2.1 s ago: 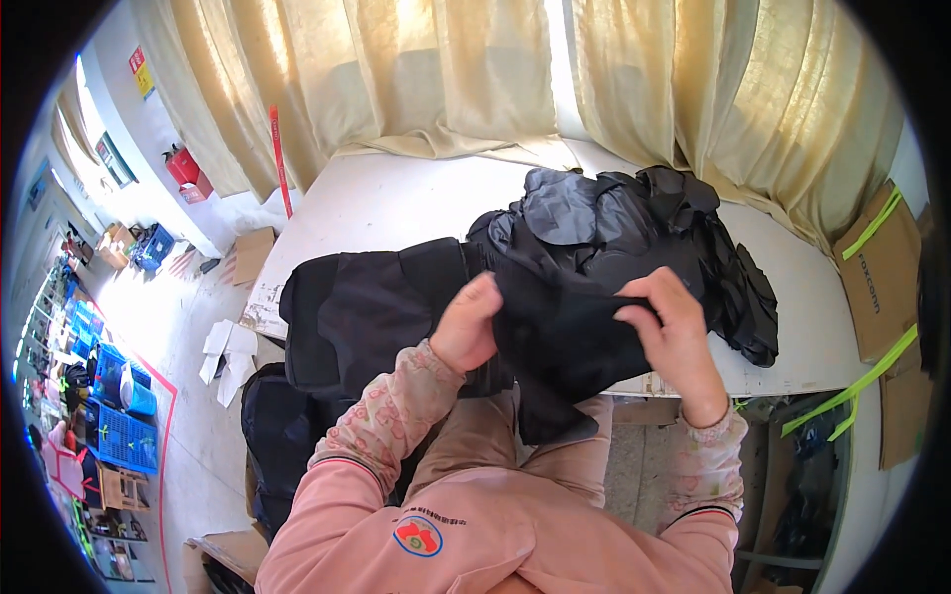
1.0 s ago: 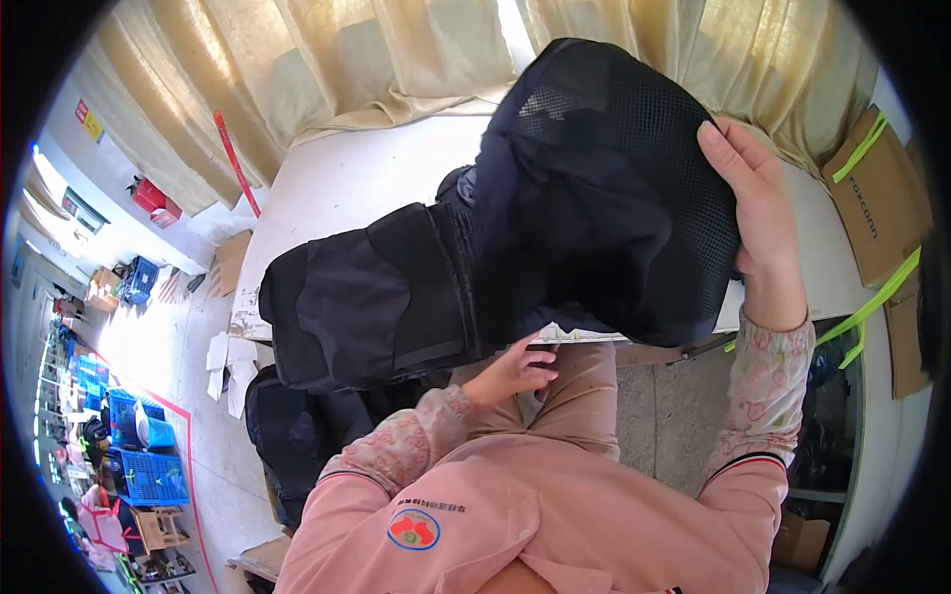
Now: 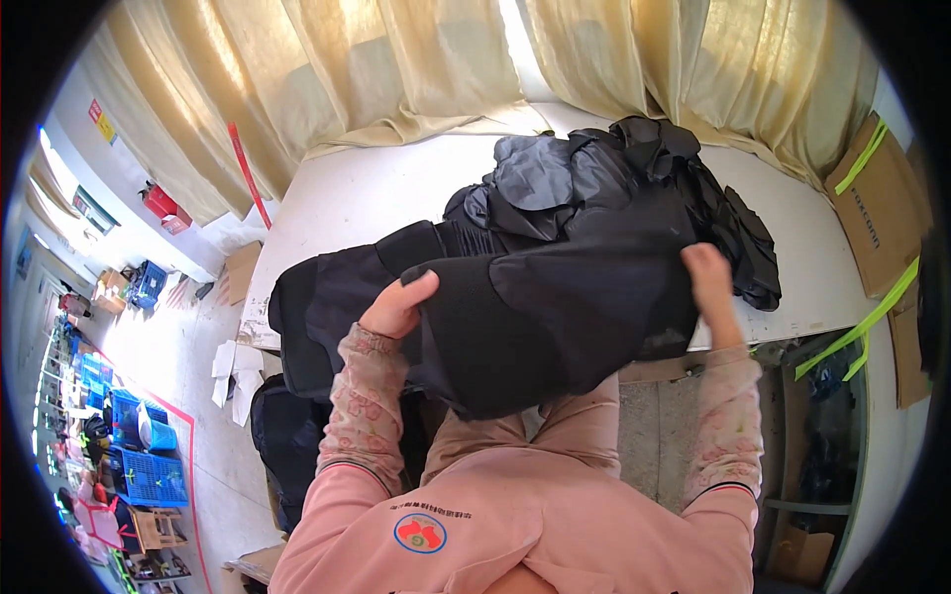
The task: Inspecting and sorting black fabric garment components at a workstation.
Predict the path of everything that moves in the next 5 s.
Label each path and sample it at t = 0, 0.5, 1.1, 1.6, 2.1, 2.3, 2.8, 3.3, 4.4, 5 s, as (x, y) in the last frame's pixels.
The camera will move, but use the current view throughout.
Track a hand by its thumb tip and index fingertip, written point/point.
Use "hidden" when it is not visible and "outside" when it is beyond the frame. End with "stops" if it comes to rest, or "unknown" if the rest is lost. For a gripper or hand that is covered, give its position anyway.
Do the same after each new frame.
black fabric cover with mesh panels: (553, 319) (630, 225) (381, 206) (376, 248) (365, 304) stops
black fabric cover with mesh panels: hidden hidden hidden hidden (622, 232) (622, 232) (633, 219) (624, 251) (560, 316) (565, 322)
left hand: (431, 269)/(457, 272) (509, 270)/(517, 269) (417, 298)/(448, 291) (256, 308)/(267, 303) (406, 324)/(393, 288) (463, 352)/(453, 304) unknown
right hand: (688, 254)/(690, 246) (650, 37)/(604, 29) outside/(368, 8) (426, 141)/(424, 104) (452, 302)/(460, 277) (463, 301)/(469, 280) (614, 272)/(613, 240) (631, 322)/(627, 298) (607, 363)/(618, 335) (586, 291)/(580, 276)

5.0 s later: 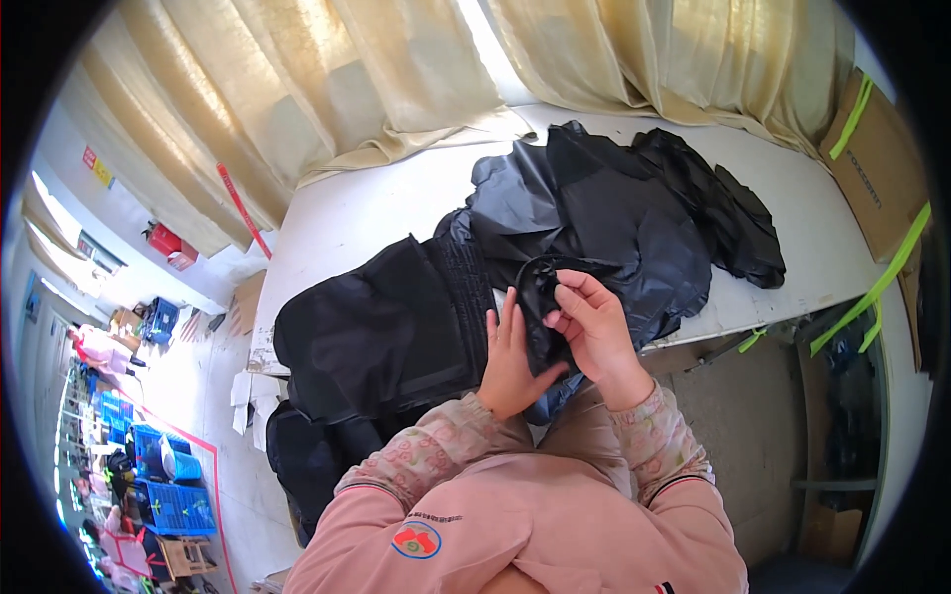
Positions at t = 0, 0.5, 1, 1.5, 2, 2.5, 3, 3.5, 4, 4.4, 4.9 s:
black fabric cover with mesh panels: (547, 327) (530, 329) (561, 346) (535, 266) (533, 289) (592, 352) (540, 353) (554, 368) (548, 362) (495, 325) (495, 338)
left hand: (569, 371)/(533, 303) (481, 291)/(489, 273) (504, 378)/(524, 347) (478, 354)/(499, 318) (478, 373)/(470, 323) (523, 329)/(533, 275) (534, 302)/(528, 259) (521, 299)/(531, 288) (526, 413)/(553, 377) (474, 327)/(499, 292) (498, 315)/(526, 289)
right hand: (567, 294)/(561, 279) (512, 352)/(534, 301) (616, 240)/(617, 231) (615, 264)/(571, 281) (601, 262)/(575, 224) (679, 292)/(677, 282) (561, 376)/(591, 310) (624, 323)/(618, 308) (566, 260)/(560, 248) (589, 282)/(579, 234) (524, 317)/(514, 274)

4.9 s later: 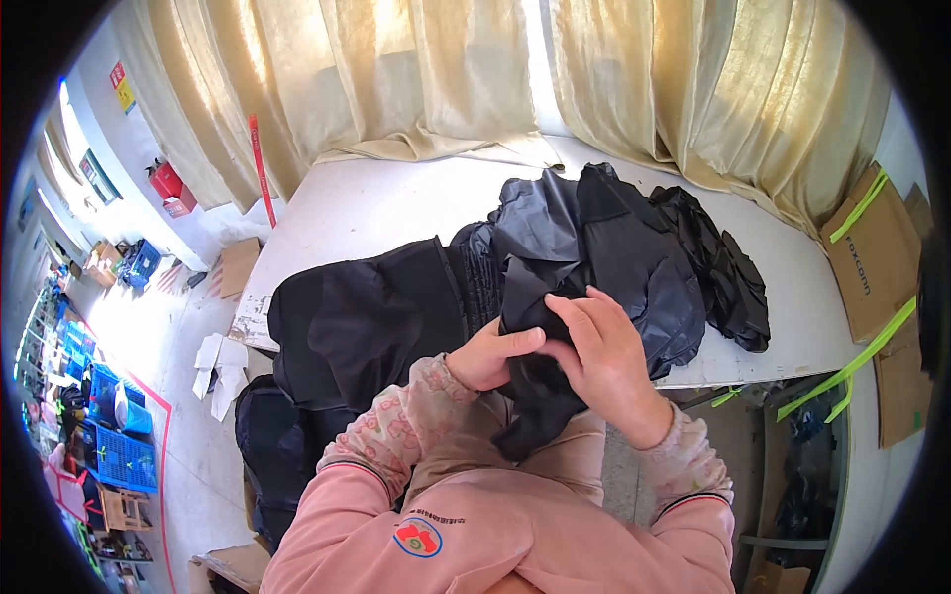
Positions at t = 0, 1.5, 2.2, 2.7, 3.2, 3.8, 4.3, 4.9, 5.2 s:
black fabric cover with mesh panels: (538, 356) (597, 277) (558, 349) (576, 321) (367, 315) (356, 261) (400, 315) (398, 309) (387, 316)
left hand: (536, 335)/(560, 315) (532, 389)/(529, 369) (482, 337)/(525, 338) (431, 278)/(455, 279) (346, 227)/(363, 229) (233, 305)/(232, 286) (362, 327)/(346, 290) (451, 388)/(450, 335) (433, 383)/(433, 331)
right hand: (560, 341)/(565, 300) (688, 194)/(673, 199) (630, 292)/(635, 287) (705, 264)/(704, 254) (346, 96)/(365, 79) (430, 189)/(425, 146) (460, 302)/(468, 281) (463, 224)/(467, 233) (596, 269)/(616, 259)

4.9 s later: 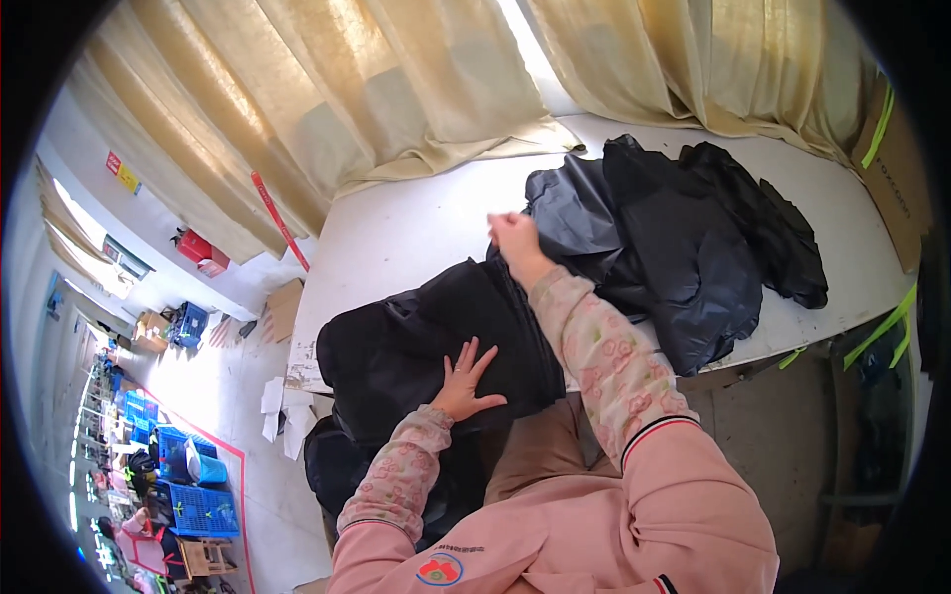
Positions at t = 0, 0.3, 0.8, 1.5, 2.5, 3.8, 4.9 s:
black fabric cover with mesh panels: (423, 349) (392, 349) stops
black fabric cover with mesh panels: (691, 260) (691, 260) (691, 260) (700, 246) (628, 329) (626, 400) (592, 424)
left hand: (501, 405)/(490, 352) (483, 404)/(472, 352) (557, 333)/(555, 313) (564, 333)/(559, 317) (568, 297)/(568, 244) (550, 410)/(573, 380) (563, 360)/(578, 323)
right hand: (475, 237)/(481, 245) (622, 252)/(640, 236) (667, 276)/(684, 248) (678, 283)/(670, 265) (577, 304)/(589, 281) (664, 270)/(665, 261) (618, 353)/(630, 298)

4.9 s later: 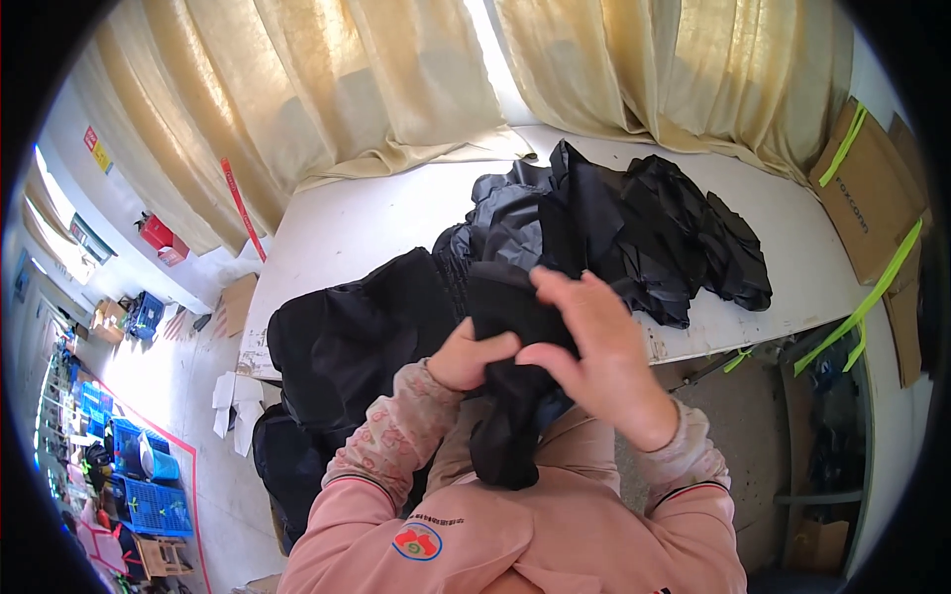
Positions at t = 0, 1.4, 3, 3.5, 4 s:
black fabric cover with mesh panels: (517, 364) (585, 278) (529, 258) (546, 324) (544, 336)
left hand: (507, 335)/(524, 305) (471, 322)/(477, 299) (407, 266)/(400, 259) (583, 251)/(561, 208) (613, 245)/(588, 198)
right hand: (555, 325)/(566, 274) (654, 192)/(659, 207) unknown

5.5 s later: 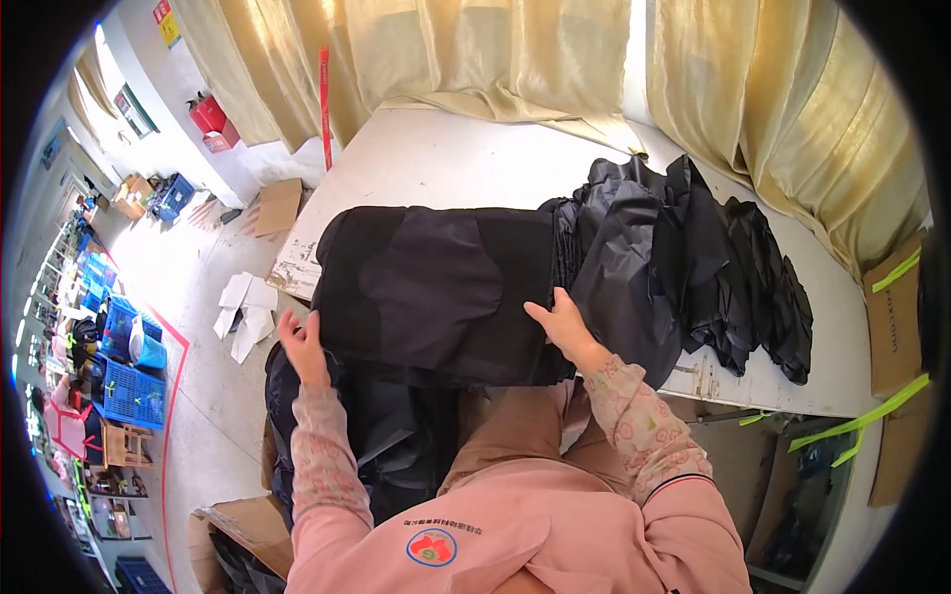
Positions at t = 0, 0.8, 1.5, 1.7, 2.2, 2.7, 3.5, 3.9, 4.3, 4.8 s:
black fabric cover with mesh panels: (434, 290) (441, 299) (426, 296) (408, 310) (350, 341) (322, 505) (326, 510) hidden hidden hidden
stack of black fabric covers: (443, 300) (452, 301) (433, 299) (414, 314) (355, 340) (325, 508) (326, 515) hidden hidden hidden
shiny dark gray fabric cover: (624, 282) (624, 282) (624, 282) (624, 282) (624, 282) (624, 282) (602, 285) (615, 289) (617, 298) (602, 282)
left hand: (313, 317)/(292, 312) (448, 343)/(463, 335) (408, 332)/(414, 334) (387, 346)/(394, 350) (327, 376)/(316, 350) (341, 541)/(348, 537) (276, 531)/(274, 537) (559, 316)/(556, 288) (590, 296)/(594, 290) (560, 305)/(554, 272)
right hand: (533, 304)/(539, 294) (533, 254)/(543, 241) (511, 296)/(521, 264) (496, 320)/(514, 277) (446, 346)/(441, 305) (421, 502)/(389, 466) (612, 336)/(642, 299) (593, 363)/(612, 333) (624, 357)/(628, 343) (709, 310)/(724, 298)

